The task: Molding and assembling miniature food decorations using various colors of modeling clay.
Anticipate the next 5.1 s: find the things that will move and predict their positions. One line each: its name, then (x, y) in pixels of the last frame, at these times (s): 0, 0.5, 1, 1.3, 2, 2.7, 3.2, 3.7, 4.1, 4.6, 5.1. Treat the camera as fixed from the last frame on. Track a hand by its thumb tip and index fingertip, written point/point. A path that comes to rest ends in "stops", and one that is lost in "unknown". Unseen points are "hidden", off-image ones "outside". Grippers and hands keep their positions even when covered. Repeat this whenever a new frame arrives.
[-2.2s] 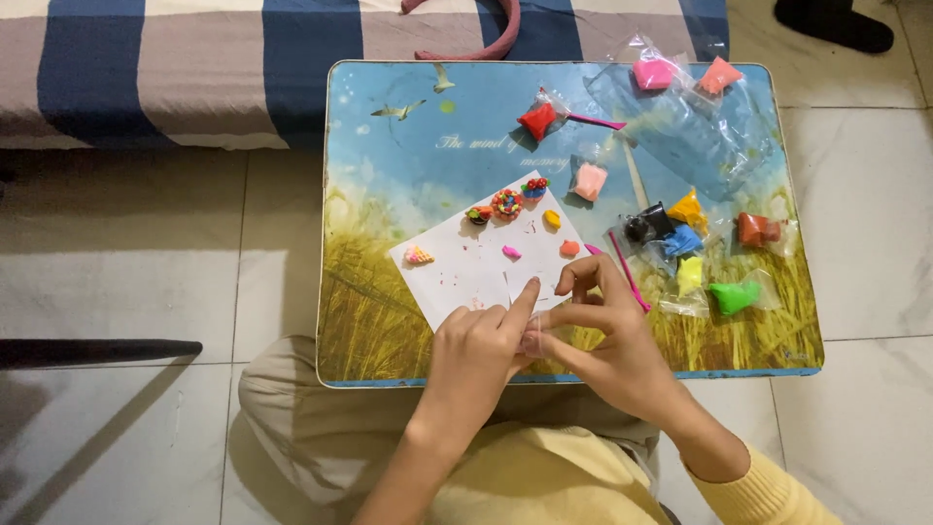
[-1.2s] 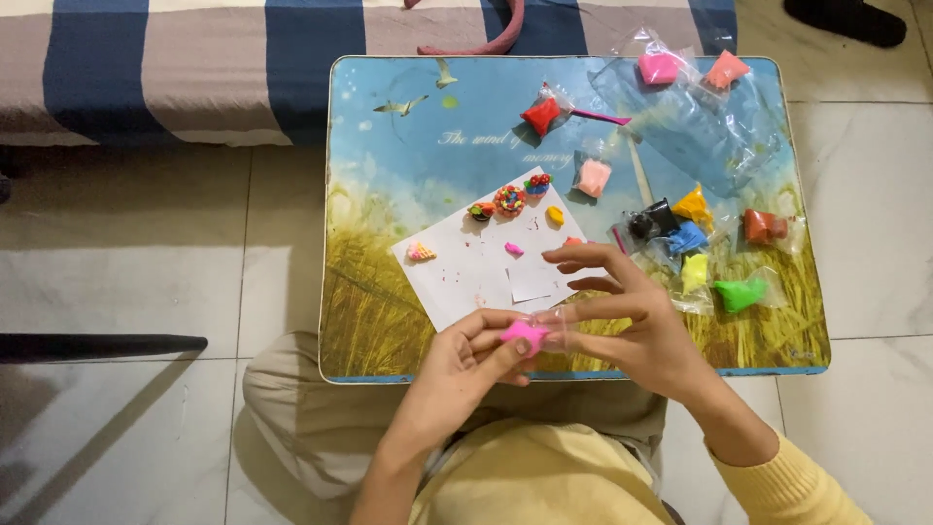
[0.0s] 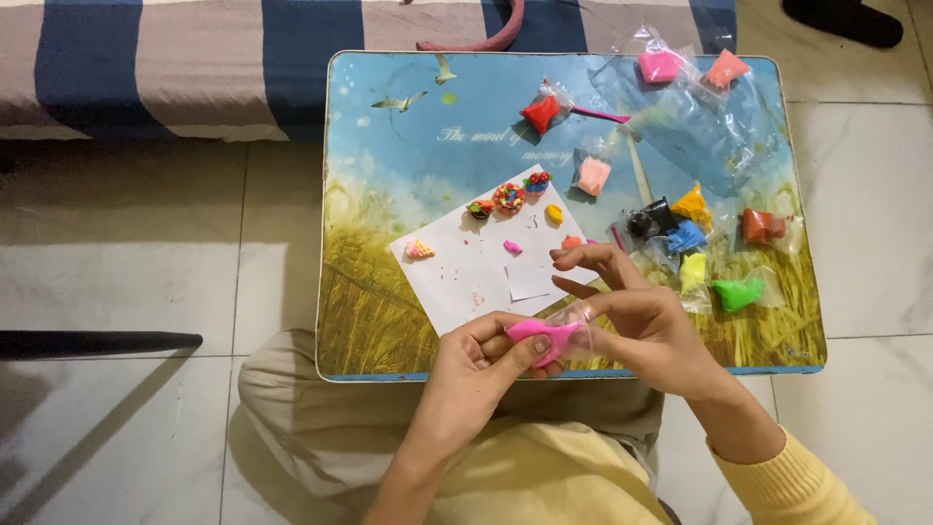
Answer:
small bag of magenta clay: (545, 340) (514, 330) (447, 331) (443, 336) (451, 343) (500, 355) (496, 356) (457, 364) (458, 362) (490, 330) (541, 328)
tiny pinch of magenta clay: hidden (587, 312) (513, 247) (501, 246) hidden hidden hidden hidden hidden hidden hidden
left hand: (540, 348)/(548, 331) (507, 344)/(513, 330) (466, 366)/(448, 303) (479, 365)/(448, 314) (501, 353)/(464, 285) (527, 367)/(521, 300) (525, 365)/(512, 299) (504, 368)/(469, 302) (504, 367)/(471, 300) (528, 331)/(504, 276) (570, 344)/(558, 298)
right hand: (573, 340)/(564, 328) (584, 329)/(575, 324) (526, 244)/(522, 232) (506, 247)/(507, 242) (517, 269)/(509, 259) (506, 361)/(512, 350) (528, 343)/(523, 343) (521, 249)/(514, 239) (510, 251)/(507, 242) (560, 313)/(545, 275) (583, 336)/(589, 286)

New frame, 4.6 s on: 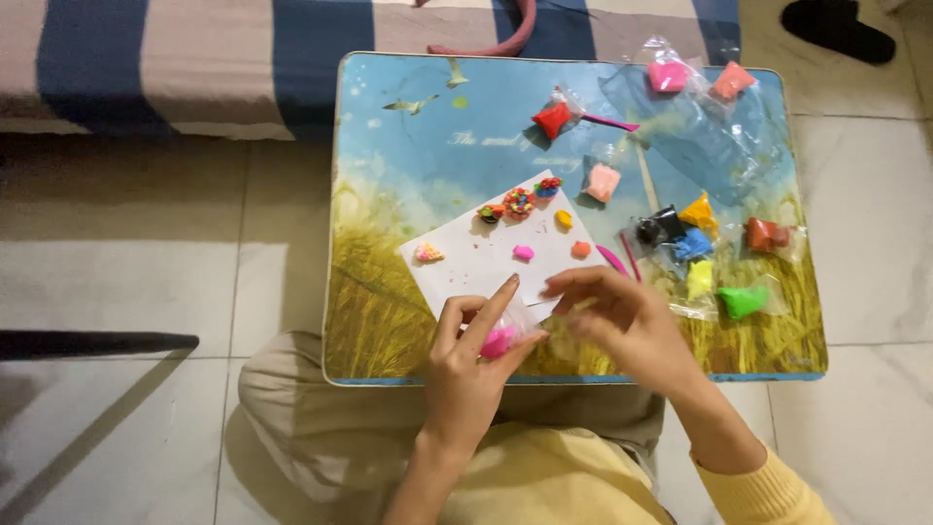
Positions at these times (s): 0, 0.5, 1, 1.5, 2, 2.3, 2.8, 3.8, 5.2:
small bag of magenta clay: (500, 337) (552, 335) (573, 355) (579, 362) (605, 367) (698, 162) (674, 178) stops
small coral-orange clay piece: (580, 249) (580, 249) (580, 249) (580, 249) (580, 249) (580, 249) (576, 254) hidden (559, 359)
left hand: (539, 338)/(517, 283) (582, 352)/(569, 306) (582, 346)/(573, 312) (587, 355)/(578, 315) (595, 348)/(578, 302) (552, 335)/(553, 305) (543, 345)/(547, 304) (422, 346)/(477, 267) (520, 363)/(541, 322)
right hand: (570, 321)/(555, 283) (593, 344)/(600, 294) (609, 352)/(620, 307) (612, 363)/(640, 319) (628, 354)/(632, 324) (716, 162)/(729, 154) (582, 247)/(588, 235) (527, 478)/(500, 399) (550, 388)/(564, 362)

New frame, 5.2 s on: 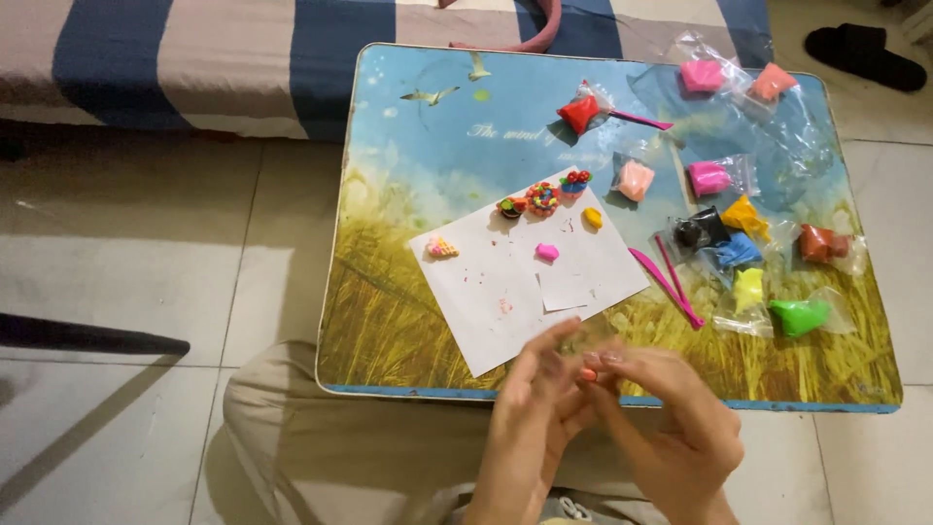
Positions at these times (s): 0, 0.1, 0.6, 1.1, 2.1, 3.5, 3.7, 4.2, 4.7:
small coral-orange clay piece: (589, 375) (589, 380) (584, 379) (571, 382) (537, 372) (492, 353) (489, 357) (493, 361) (502, 369)
left hand: (556, 360)/(574, 322) (571, 378)/(577, 336) (590, 402)/(582, 357) (579, 402)/(562, 349) (544, 385)/(514, 321) (498, 366)/(472, 306) (493, 368)/(466, 307) (499, 374)/(476, 304) (503, 378)/(478, 312)
right hand: (587, 395)/(605, 361) (594, 393)/(612, 359) (587, 402)/(601, 375) (575, 418)/(583, 378) (547, 391)/(572, 331) (508, 375)/(505, 347) (504, 378)/(495, 345) (497, 383)/(494, 352) (501, 388)/(497, 349)

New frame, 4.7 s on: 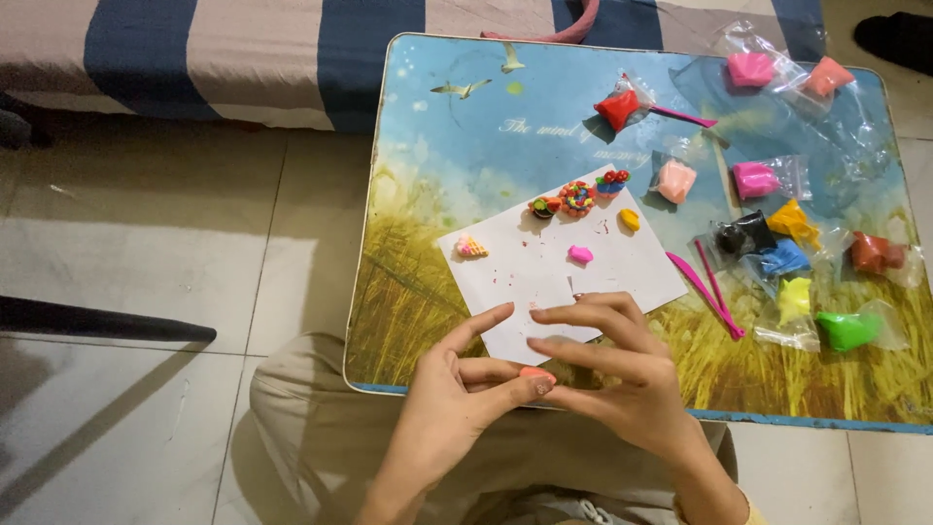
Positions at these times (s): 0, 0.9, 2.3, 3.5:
small coral-orange clay piece: (536, 375) (538, 376) (532, 353) (477, 270)
left hand: (538, 386)/(510, 313) (547, 391)/(525, 315) (511, 351)/(500, 303) (476, 300)/(462, 258)
right hand: (534, 394)/(533, 354) (541, 396)/(541, 371) (532, 375)/(531, 346) (486, 282)/(488, 264)

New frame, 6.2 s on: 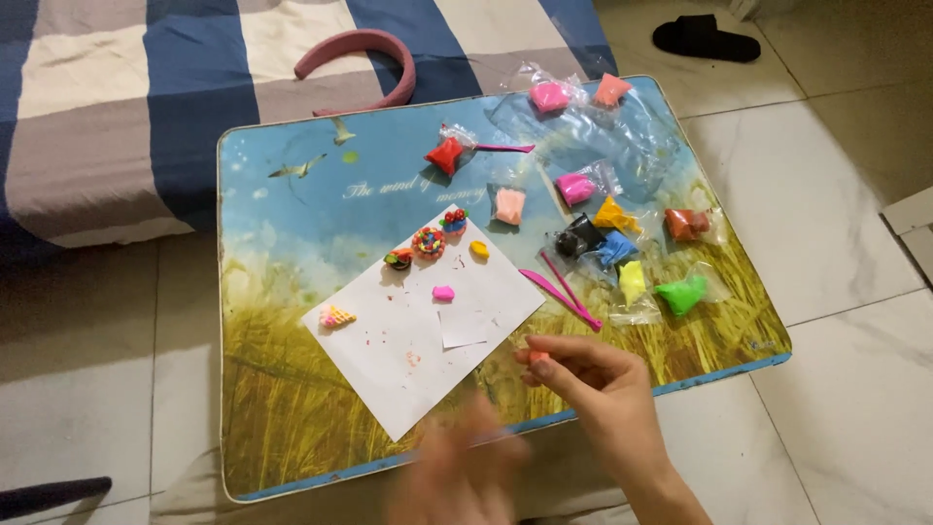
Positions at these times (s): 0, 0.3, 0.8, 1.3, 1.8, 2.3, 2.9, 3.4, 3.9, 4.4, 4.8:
small coral-orange clay piece: (538, 357) hidden hidden hidden (452, 408) (444, 418) (467, 415) (523, 381) (509, 395) (514, 393) (501, 370)
left hand: (416, 445)/(415, 383) (407, 327)/(466, 261) (393, 332)/(453, 264) (355, 347)/(426, 271) (360, 351)/(439, 276) (339, 355)/(411, 277) (427, 346)/(499, 301) (504, 364)/(512, 319) (509, 406)/(490, 360) (503, 387)/(508, 382) (509, 376)/(501, 362)
right hand: (537, 370)/(527, 344) (487, 450)/(461, 395) (458, 495)/(422, 430) (470, 504)/(442, 417) (472, 458)/(448, 396) (456, 446)/(449, 407) (463, 438)/(468, 405) (522, 399)/(521, 371) (509, 409)/(508, 381) (501, 423)/(503, 373) (512, 400)/(509, 359)

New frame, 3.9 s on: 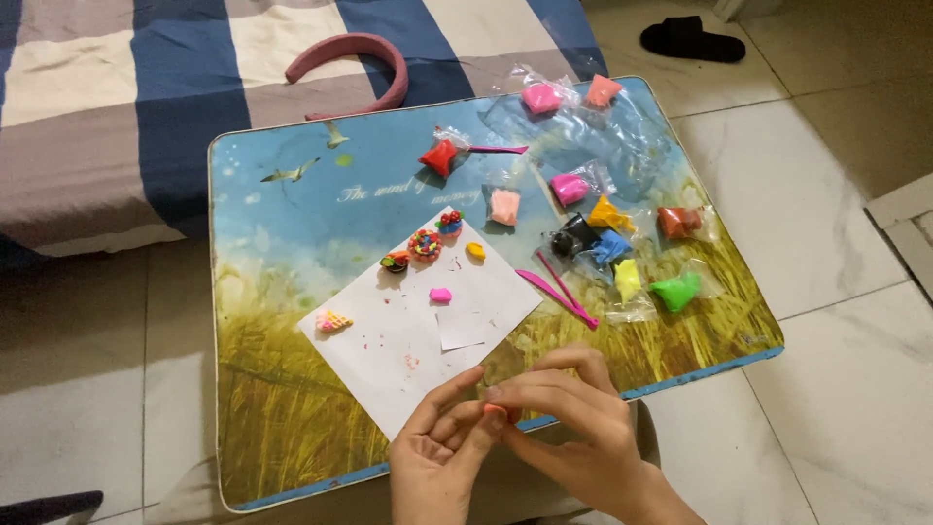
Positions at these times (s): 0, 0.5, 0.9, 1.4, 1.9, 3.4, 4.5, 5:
small coral-orange clay piece: (499, 411) (505, 408) (491, 386) hidden hidden (483, 324) stops
small bag of black clay: (573, 238) (573, 238) (573, 238) (575, 242) (564, 257) (557, 350) (525, 345) (519, 349)
left hand: (498, 423)/(479, 376) (493, 404)/(498, 398) (498, 392)/(489, 379) (500, 328)/(489, 304) (605, 350)/(542, 262) (553, 408)/(516, 353) (534, 411)/(520, 377) (537, 409)/(517, 387)
right hand: (498, 427)/(496, 399) (490, 441)/(491, 391) (501, 417)/(497, 376) (556, 249)/(577, 243) (602, 277)/(603, 272) (557, 394)/(574, 397) (541, 402)/(539, 399) (538, 398)/(535, 394)

